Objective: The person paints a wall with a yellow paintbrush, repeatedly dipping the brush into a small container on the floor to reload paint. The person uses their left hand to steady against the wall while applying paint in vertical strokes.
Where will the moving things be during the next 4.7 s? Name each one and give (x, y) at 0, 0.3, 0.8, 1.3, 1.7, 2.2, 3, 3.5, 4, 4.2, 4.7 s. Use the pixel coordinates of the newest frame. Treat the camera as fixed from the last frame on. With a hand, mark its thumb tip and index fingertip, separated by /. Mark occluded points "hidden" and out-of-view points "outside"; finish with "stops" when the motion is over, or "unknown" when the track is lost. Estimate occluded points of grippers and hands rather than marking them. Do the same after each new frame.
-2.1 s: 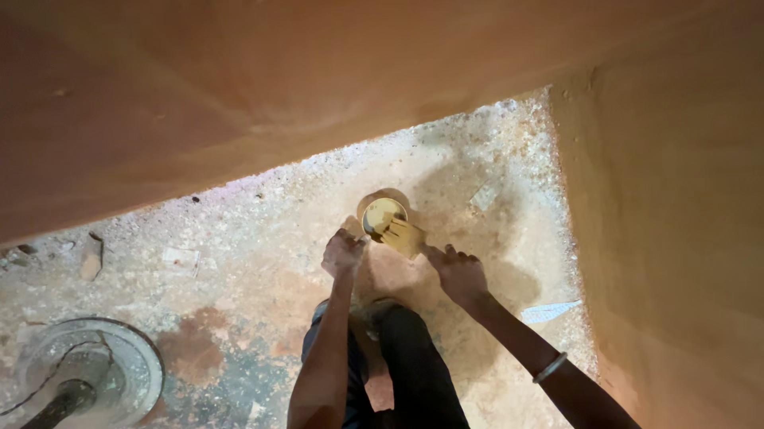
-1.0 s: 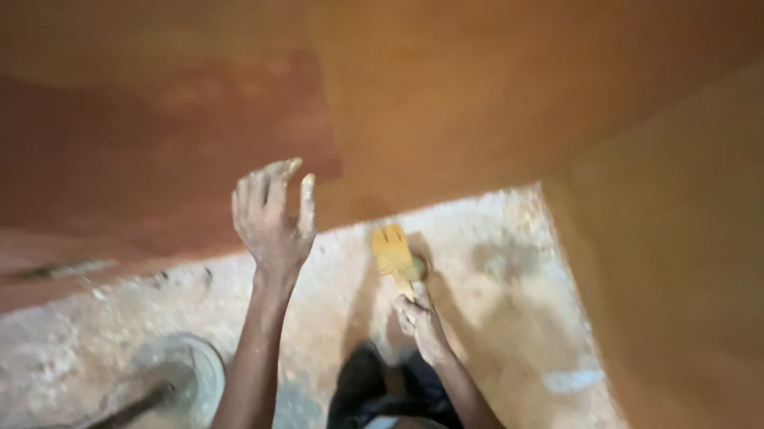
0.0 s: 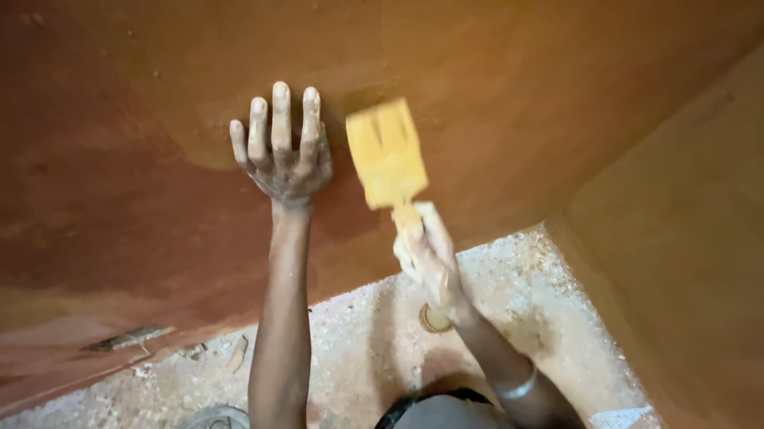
yellow paintbrush: (395, 186) (388, 198) (392, 171) (399, 135) (409, 99) (401, 102) (389, 224) (400, 167) (395, 177) (393, 236) (422, 149)
left hand: (316, 119)/(313, 92) (322, 112)/(320, 88) (323, 114)/(320, 88) (322, 113)/(321, 87) (320, 110)/(318, 85) (322, 116)/(318, 86) (320, 116)/(319, 86) (324, 152)/(324, 126) (324, 151)/(324, 125) (330, 152)/(322, 127) (333, 151)/(321, 125)
right hand: (417, 229)/(399, 223) (402, 225)/(387, 224) (407, 203)/(390, 201) (418, 178)/(395, 174) (429, 169)/(413, 155) (424, 171)/(405, 158) (406, 253)/(397, 253) (413, 198)/(403, 196) (408, 217)/(402, 213) (404, 262)/(404, 268) (444, 207)/(429, 205)

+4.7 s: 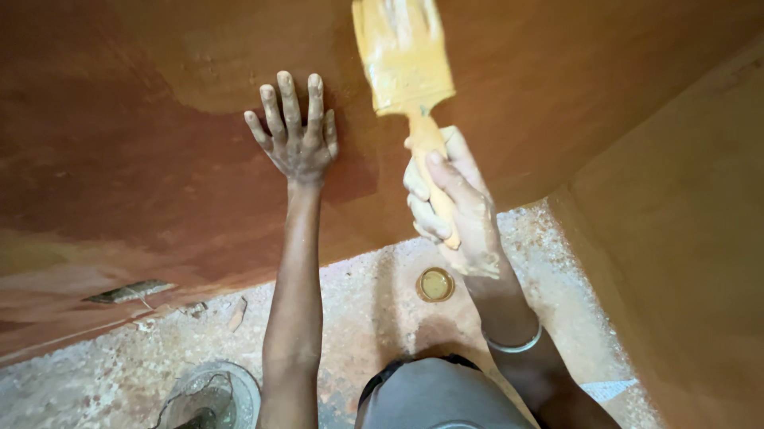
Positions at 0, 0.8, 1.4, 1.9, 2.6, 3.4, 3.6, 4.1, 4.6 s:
yellow paintbrush: (414, 95) (404, 105) (400, 180) (395, 161) (400, 152) (402, 206) (403, 194) (388, 192) (405, 108)
left hand: (326, 108)/(313, 79) (327, 111)/(316, 82) (329, 120)/(321, 94) (329, 121)/(321, 95) (329, 121)/(321, 96) (338, 132)/(327, 107) stops
right hand: (436, 158)/(421, 156) (428, 168)/(415, 165) (408, 203)/(412, 210) (409, 198)/(404, 197) (412, 191)/(409, 182) (409, 225)/(409, 228) (415, 221)/(415, 223) (400, 225)/(400, 224) (426, 170)/(412, 161)

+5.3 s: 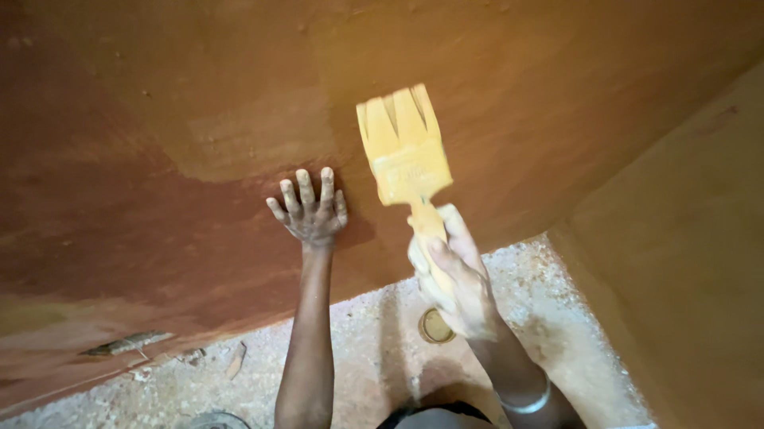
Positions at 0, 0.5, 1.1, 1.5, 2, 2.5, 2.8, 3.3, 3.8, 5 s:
yellow paintbrush: (414, 182) (399, 239) (399, 267) (398, 175) (388, 225) (384, 264) (395, 193) (394, 260) (396, 222) (433, 179)
right hand: (436, 240)/(423, 230) (410, 267)/(406, 263) (404, 280)/(407, 282) (421, 237)/(410, 226) (403, 258)/(405, 261) (393, 281)/(393, 284) (419, 243)/(413, 240) (401, 279)/(401, 279) (412, 256)/(408, 254) (452, 237)/(439, 229)

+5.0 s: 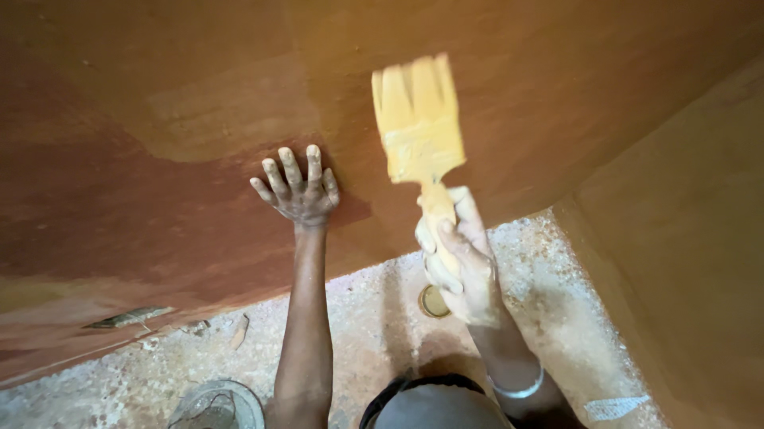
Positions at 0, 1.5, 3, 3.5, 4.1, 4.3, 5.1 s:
yellow paintbrush: (426, 161) (368, 168) (395, 166) (381, 203) (388, 257) (379, 191) (383, 180)
right hand: (445, 225)/(432, 215) (394, 228)/(390, 219) (415, 225)/(409, 214) (397, 238)/(402, 240) (393, 271)/(394, 270) (400, 235)/(403, 234) (409, 236)/(405, 226)

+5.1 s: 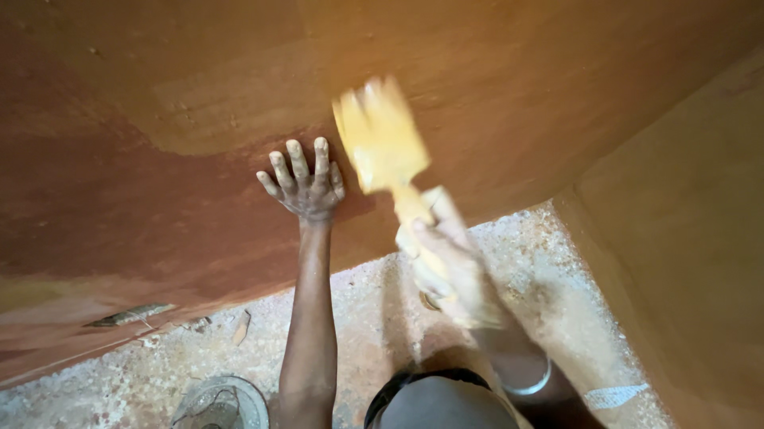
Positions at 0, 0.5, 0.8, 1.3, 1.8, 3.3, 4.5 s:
yellow paintbrush: (395, 170) (393, 232) (405, 175) (407, 235) (415, 138) (383, 190) (421, 176)
right hand: (422, 227)/(417, 218) (403, 249)/(399, 241) (429, 223)/(429, 221) (412, 251)/(414, 252) (440, 199)/(430, 193) (397, 233)/(399, 229) (445, 226)/(442, 222)

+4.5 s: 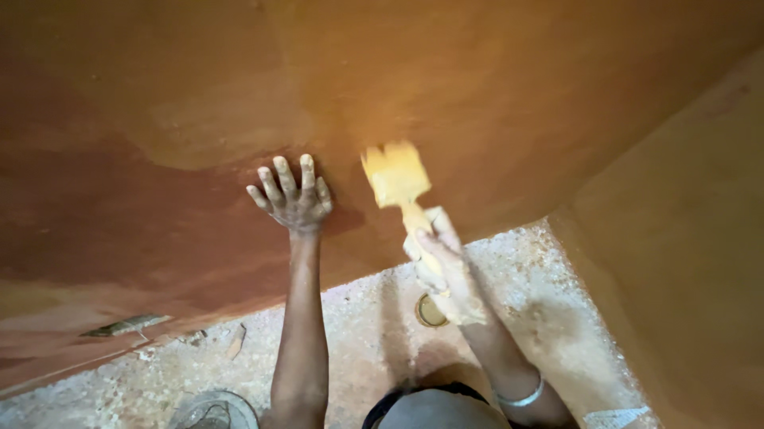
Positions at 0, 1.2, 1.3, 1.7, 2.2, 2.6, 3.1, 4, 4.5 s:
yellow paintbrush: (403, 193) (394, 260) (390, 239) (388, 195) (393, 193) (405, 268) (387, 195) (437, 302) (432, 315)
left hand: (318, 176)/(305, 156) (318, 181)/(307, 161) (320, 182)/(309, 163) (320, 185)/(310, 166) (321, 186)/(310, 167) (323, 187)/(312, 168) (322, 185)/(310, 167) (411, 332)/(405, 332) (416, 329)/(407, 330)
right hand: (426, 241)/(424, 237) (401, 271)/(403, 274) (402, 259)/(404, 262) (404, 233)/(401, 231) (420, 249)/(412, 240) (402, 250)/(398, 249) (408, 237)/(400, 228) (450, 315)/(448, 310) (441, 330)/(441, 328)

